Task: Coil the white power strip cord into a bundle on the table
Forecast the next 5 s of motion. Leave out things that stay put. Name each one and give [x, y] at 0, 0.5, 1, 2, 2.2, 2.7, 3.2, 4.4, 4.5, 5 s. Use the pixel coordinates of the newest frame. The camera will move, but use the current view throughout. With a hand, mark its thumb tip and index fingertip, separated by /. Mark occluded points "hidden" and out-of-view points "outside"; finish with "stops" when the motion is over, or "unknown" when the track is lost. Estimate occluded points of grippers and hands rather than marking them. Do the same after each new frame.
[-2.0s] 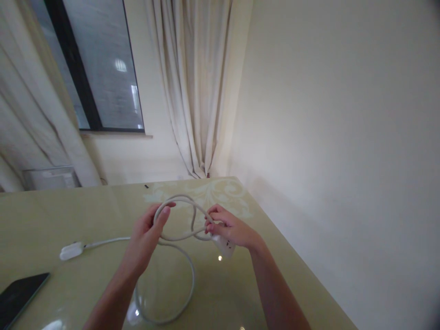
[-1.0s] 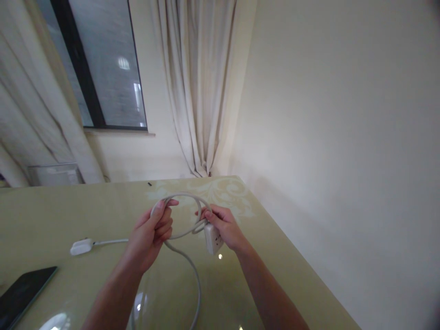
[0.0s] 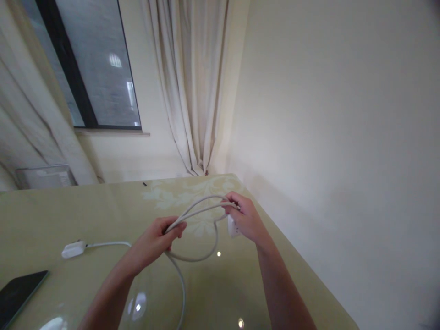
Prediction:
white power strip with cord: [233, 226] [252, 228] [251, 241] [259, 285] [250, 250] [239, 243] [246, 268] [218, 268] [217, 252] [202, 237]
left hand: [188, 227]/[178, 239] [179, 222]/[167, 235] [177, 215]/[174, 223] [197, 252]/[199, 244] [179, 248]/[178, 254] [234, 181]/[233, 181] [246, 190]/[236, 194] [195, 189]/[198, 191] [198, 191]/[199, 195] [215, 211]/[221, 223]
right hand: [223, 206]/[223, 210] [230, 204]/[233, 202] [225, 213]/[231, 217] [256, 171]/[257, 185] [272, 153]/[270, 169] [236, 164]/[234, 173] [227, 173]/[225, 188] [227, 174]/[231, 186] [229, 174]/[233, 186] [240, 165]/[245, 181]

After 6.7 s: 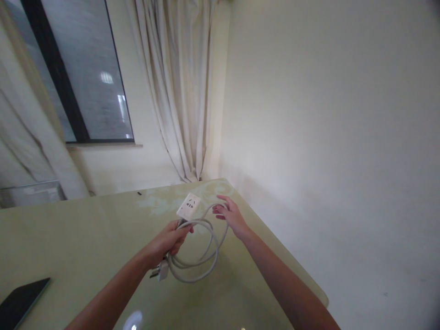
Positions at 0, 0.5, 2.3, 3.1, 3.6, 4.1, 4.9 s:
white power strip with cord: [189, 206] [192, 211] [218, 203] stops
left hand: [193, 227]/[191, 231] [197, 230]/[195, 234] [217, 217]/[216, 210] [186, 249]/[185, 244] [178, 262]/[171, 280] [174, 260]/[168, 279] [176, 259]/[171, 276]
right hand: [216, 204]/[214, 199] [209, 207]/[206, 213] [235, 207]/[234, 206] [229, 200]/[227, 195] [205, 254]/[206, 253] [209, 245]/[210, 247] [214, 229]/[220, 222]

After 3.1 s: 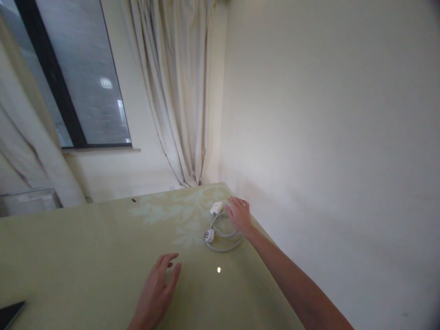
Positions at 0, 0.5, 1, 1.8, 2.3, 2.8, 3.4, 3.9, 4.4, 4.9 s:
white power strip with cord: [217, 208] [217, 208] [217, 208] [217, 208] [212, 213] [175, 237] [129, 286] [166, 272] [185, 255] [189, 250]
left hand: [178, 263]/[179, 256] [169, 279]/[161, 300] [165, 276]/[158, 299] [167, 275]/[162, 294] [168, 276]/[163, 295] [161, 274]/[170, 260] [168, 273]/[170, 275] [162, 219]/[170, 218] [105, 213]/[116, 221] [136, 222]/[143, 223]
right hand: [226, 207]/[225, 201] [200, 268]/[201, 267] [205, 258]/[206, 260] [211, 239]/[217, 230] [211, 242]/[213, 240] [199, 269]/[194, 266] [206, 247]/[202, 238] unknown

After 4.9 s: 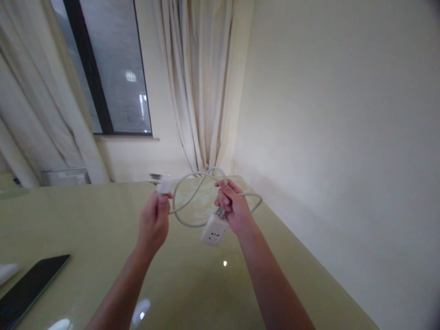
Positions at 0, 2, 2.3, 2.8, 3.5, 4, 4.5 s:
white power strip with cord: [215, 231] [227, 247] [222, 248] [229, 246] [227, 244] [231, 242] [228, 247]
left hand: [166, 196]/[171, 199] [166, 188]/[166, 192] [206, 216]/[200, 226] [208, 281]/[211, 266] [191, 209]/[197, 197] [124, 188]/[132, 182] [124, 192]/[133, 170]
right hand: [220, 182]/[217, 188] [220, 182]/[221, 188] [216, 185]/[218, 192] [216, 191]/[217, 193] [205, 202]/[197, 192] [218, 226]/[219, 217] [245, 243]/[252, 237]

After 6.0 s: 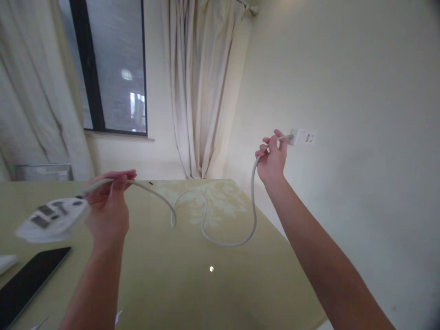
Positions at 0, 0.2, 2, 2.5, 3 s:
white power strip with cord: [303, 138] [245, 154] [165, 191] [175, 215] [144, 164]
left hand: [128, 177]/[124, 177] [124, 182]/[125, 177] [200, 193]/[199, 194] [195, 193]/[192, 190] [175, 183]/[176, 189]
right hand: [272, 135]/[275, 132] [252, 146]/[251, 145] [207, 182]/[198, 192] [201, 188]/[194, 193] [187, 211]/[185, 217]

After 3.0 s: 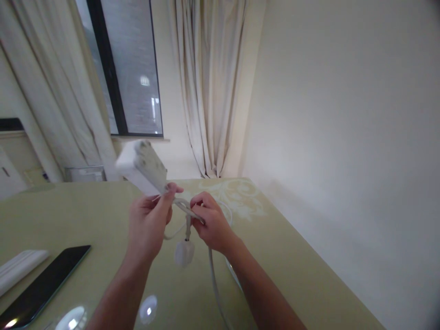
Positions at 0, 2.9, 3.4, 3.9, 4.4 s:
white power strip with cord: [142, 167] [136, 146] [143, 128] [231, 185] [224, 191]
right hand: [193, 217]/[189, 224] [424, 102]/[408, 96] [251, 143]/[245, 146] [206, 186]/[198, 198] [207, 186]/[203, 209]

